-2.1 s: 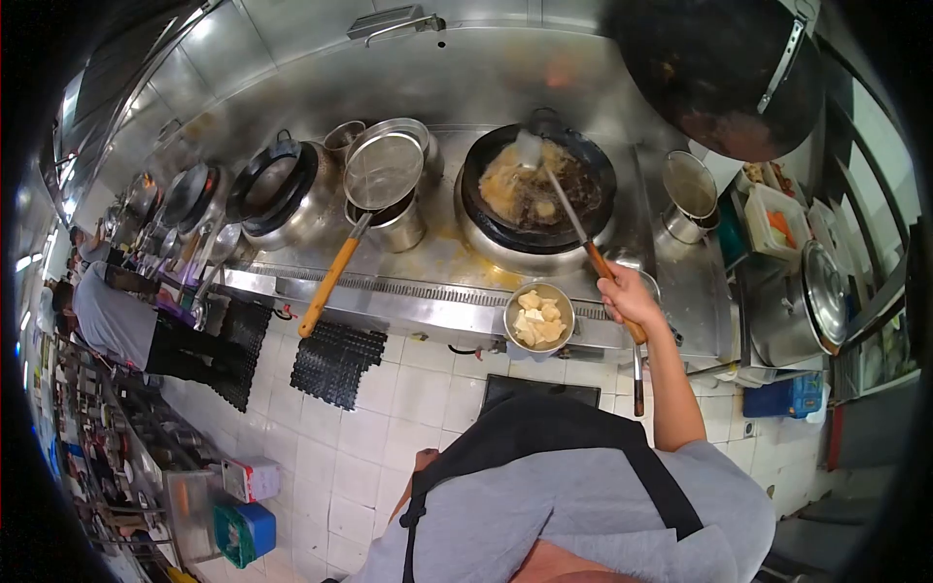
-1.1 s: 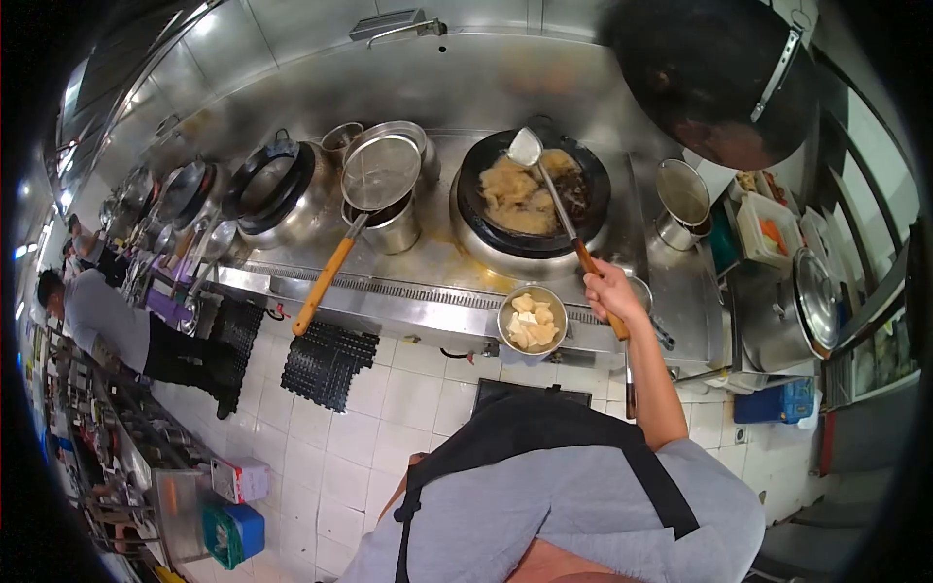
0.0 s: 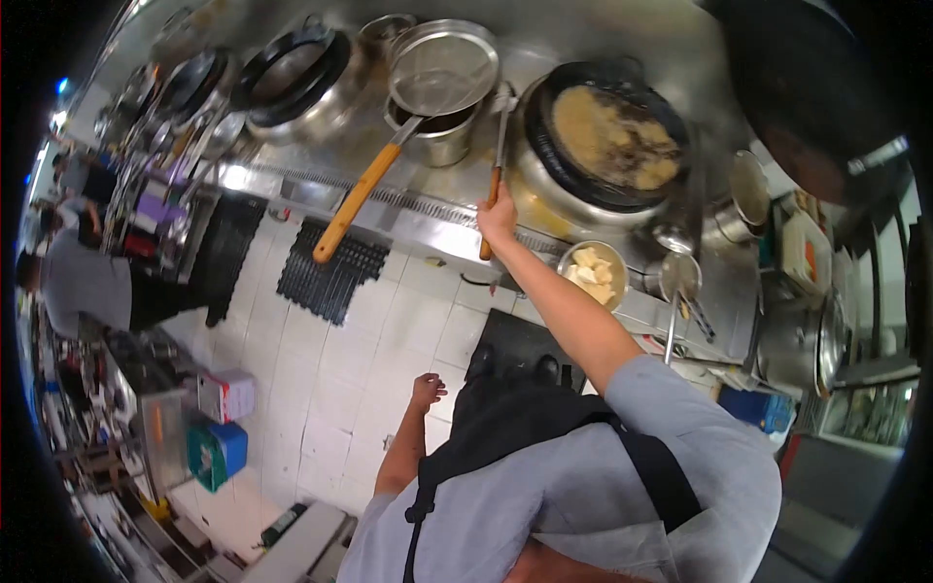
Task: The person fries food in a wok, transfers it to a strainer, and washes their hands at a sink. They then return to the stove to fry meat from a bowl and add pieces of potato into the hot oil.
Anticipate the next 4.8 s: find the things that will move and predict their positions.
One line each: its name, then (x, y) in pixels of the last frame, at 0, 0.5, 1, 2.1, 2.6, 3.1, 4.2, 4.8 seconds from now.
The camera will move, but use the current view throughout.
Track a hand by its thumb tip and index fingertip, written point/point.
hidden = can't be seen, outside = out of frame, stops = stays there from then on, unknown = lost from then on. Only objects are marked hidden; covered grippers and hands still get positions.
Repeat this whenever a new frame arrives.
wok spatula with wooden handle: (499, 163) (484, 183) stops
mesh skimmer with metal handle: (748, 189) (748, 189) (748, 189) (748, 189) (703, 114) (675, 126) (685, 118) (625, 153)
blue cloth: hidden (535, 311) (553, 332) hidden hidden hidden hidden hidden
left hand: (441, 378)/(442, 377) (534, 312)/(531, 296) (563, 320)/(565, 318) (483, 398)/(478, 390) (452, 394)/(449, 398) (441, 353)/(443, 354) (447, 372)/(446, 371) (421, 350)/(423, 348)
right hand: (483, 202)/(500, 184) (504, 276)/(503, 271) (563, 319)/(555, 319) (756, 273)/(754, 276) (739, 245)/(739, 226) (752, 261)/(749, 238) (763, 236)/(758, 215) (714, 233)/(715, 238)

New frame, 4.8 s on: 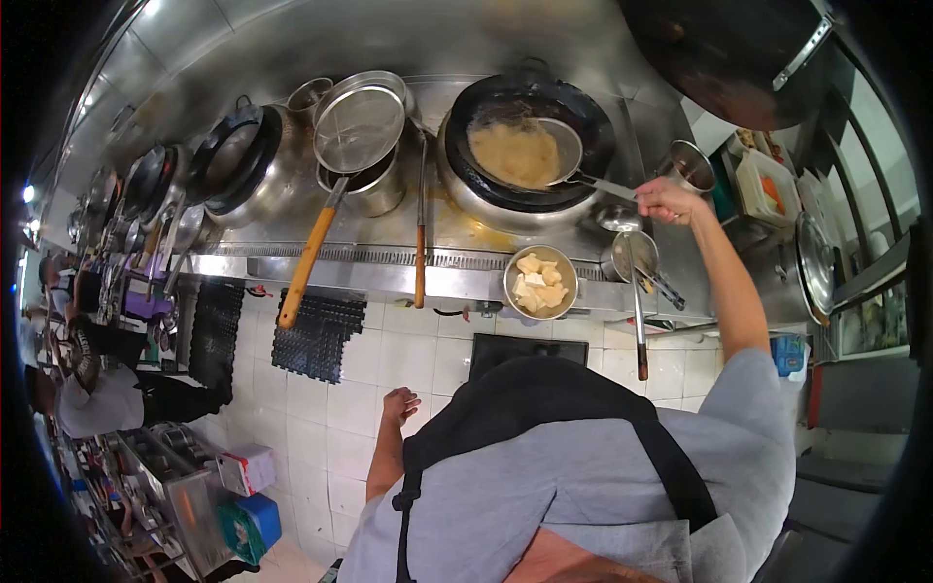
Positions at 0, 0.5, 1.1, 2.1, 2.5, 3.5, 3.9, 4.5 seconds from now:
mesh skimmer with metal handle: (545, 153) (508, 124) (499, 61) (598, 127) (582, 121) (461, 151) (510, 133) (541, 129)
mesh strainer with wooden handle: (357, 134) (357, 137) (430, 105) (353, 150) stops
small steel bowl: (541, 283) (541, 283) (541, 283) (541, 283) (523, 269) (423, 110) (453, 71) (462, 315)
fried meat pieces: hidden (500, 124) (476, 78) (358, 150) stops
potato pieces: (539, 284) (539, 284) (539, 284) (539, 284) (522, 271) (448, 147) (508, 130) (527, 147)
left hand: (404, 388)/(407, 385) (291, 284)/(306, 280) (411, 261)/(411, 260) (481, 306)/(485, 308) (495, 283)/(499, 284) (402, 146)/(399, 141) (431, 110)/(425, 103) (433, 337)/(440, 337)
right hand: (642, 202)/(644, 207) (583, 194)/(584, 199) (609, 187)/(598, 169) (656, 245)/(651, 230) (656, 251)/(652, 234) (563, 269)/(552, 263) (596, 253)/(594, 252) (592, 229)/(586, 221)

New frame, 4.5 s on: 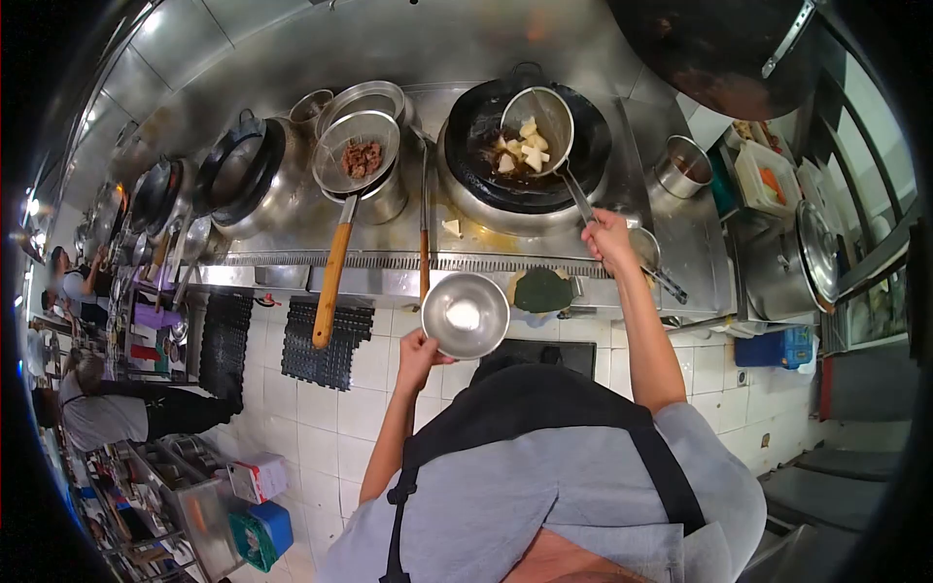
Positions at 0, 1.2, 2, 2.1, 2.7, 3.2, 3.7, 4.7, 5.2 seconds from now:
mesh skimmer with metal handle: (536, 131) (689, 152) stops
mesh strainer with wooden handle: (356, 156) (356, 156) (356, 156) (356, 156) (356, 156) (357, 157) (352, 112) (385, 123) (385, 123)
small steel bowl: (465, 315) (468, 373) (413, 443) (412, 438) (404, 396) (405, 268) (363, 94) (219, 364) (207, 414)
fried meat pieces: (362, 157) (362, 157) (362, 157) (362, 157) (362, 157) (359, 160) (340, 115) (278, 330) (253, 382)
left hand: (437, 337)/(444, 337) (456, 399)/(459, 400) (412, 467)/(414, 468) (410, 463)/(413, 463) (398, 425)/(402, 420) (301, 313)/(326, 306) (274, 309)/(276, 285) (295, 427)/(296, 425) (325, 552)/(326, 549)
right hand: (589, 225)/(583, 218) (649, 280)/(651, 283) (455, 244)/(451, 233) (459, 238)/(454, 226) (473, 294)/(472, 282) (426, 292)/(428, 267) (376, 119)/(389, 80) (230, 358)/(233, 358) (213, 409)/(218, 409)

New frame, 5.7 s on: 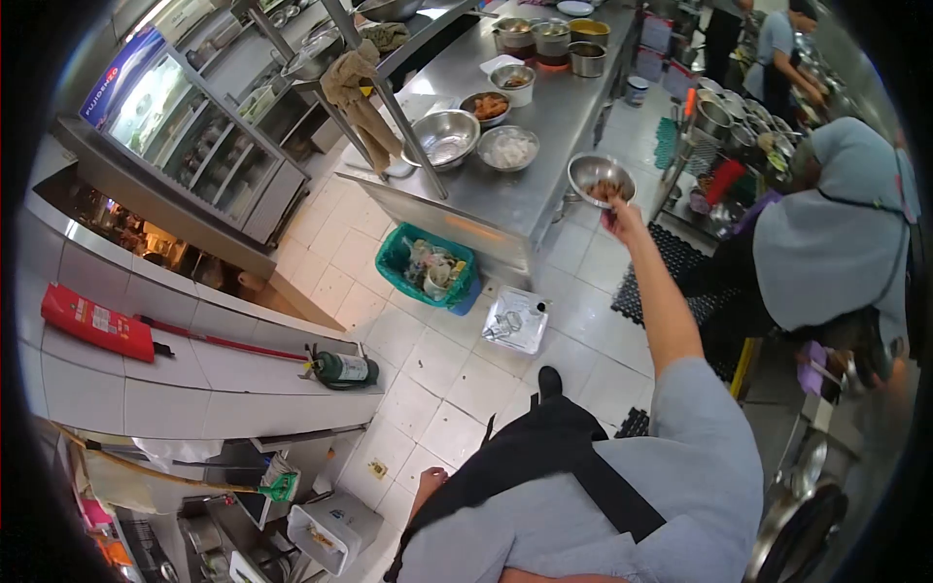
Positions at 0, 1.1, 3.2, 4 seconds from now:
steel bowl of raw battered meat: (507, 149) (579, 366) (751, 552) (751, 552)
left hand: (444, 471)/(443, 466) (523, 360)/(527, 359) (609, 553)/(607, 551) outside
right hand: (610, 198)/(608, 201) (585, 385)/(585, 378) outside outside

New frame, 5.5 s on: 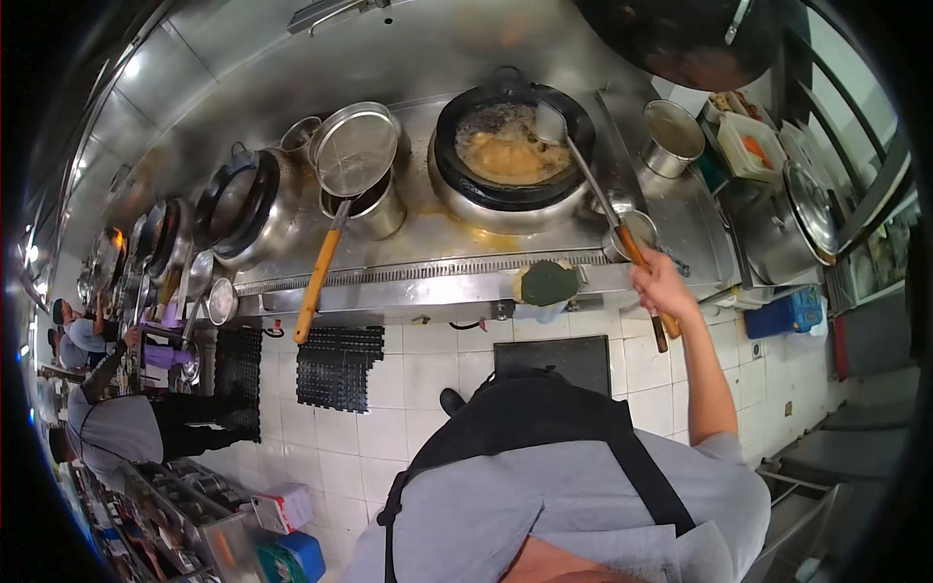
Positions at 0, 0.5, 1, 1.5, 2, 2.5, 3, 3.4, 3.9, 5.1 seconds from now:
wok spatula with wooden handle: (611, 213) (598, 196) (576, 200) (550, 203) (445, 229) (429, 268) stops
steel bowl of raw battered meat: (222, 302) (222, 302) (222, 302) (222, 302) (222, 302) (222, 302) (222, 302) (222, 302) (222, 302) (185, 278)
metal tongs: (666, 259) (666, 259) (666, 259) (666, 259) (666, 259) (676, 265) (683, 248) (551, 201) (210, 295) (204, 211)
left hand: (422, 453)/(423, 457) (429, 389)/(430, 388) (430, 442)/(431, 446) (430, 425)/(431, 427) (429, 443)/(430, 446) (421, 461)/(422, 461) (382, 440)/(383, 438) (292, 432)/(297, 432) (221, 373)/(225, 369) (178, 295)/(181, 292)
right hand: (633, 271)/(630, 262) (627, 207)/(619, 217) (606, 232)/(596, 234) (566, 258)/(568, 230) (448, 270)/(457, 248) (639, 235)/(648, 233) (690, 281)/(693, 273) (571, 249)/(593, 227) (217, 293)/(220, 286) (201, 218)/(207, 207)

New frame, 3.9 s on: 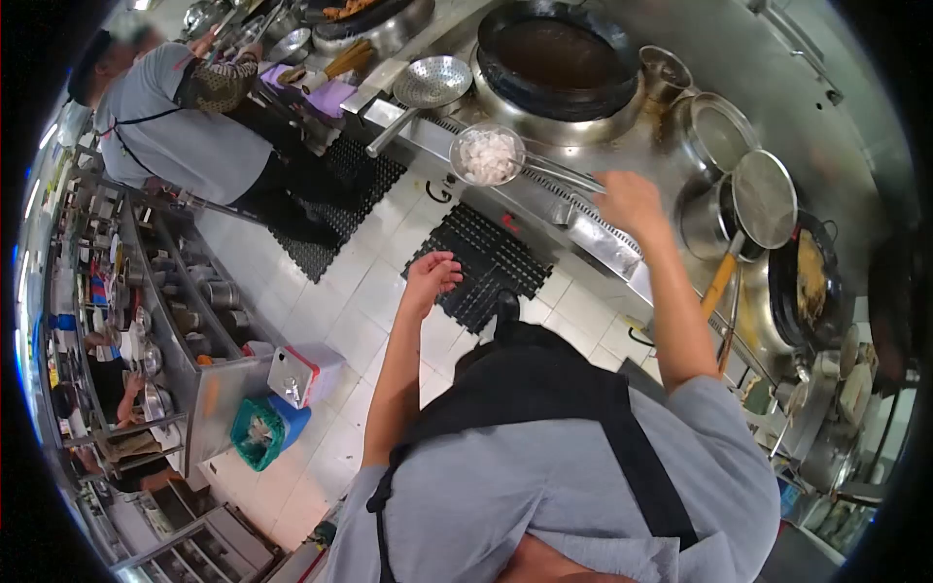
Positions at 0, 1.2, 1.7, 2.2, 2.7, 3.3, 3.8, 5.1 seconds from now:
steel bowl of raw battered meat: (487, 156) (465, 86) (438, 72) (447, 65) (443, 61) (451, 49) (447, 45) (448, 57)
metal tongs: (561, 173) (534, 7) (425, 21) (537, 35) outside outside outside (504, 12)
left hand: (449, 263)/(452, 257) (432, 97)/(437, 96) (412, 87)/(416, 86) (423, 77)/(424, 79) (423, 74)/(422, 75) (429, 62)/(428, 64) (425, 58)/(420, 60) (424, 67)/(421, 70)
right hand: (601, 197)/(602, 187) (599, 61)/(607, 56) (514, 79)/(518, 65) (597, 92)/(604, 86) (543, 56)/(548, 45) (569, 50)/(580, 39) (554, 37)/(558, 25) (573, 69)/(584, 57)

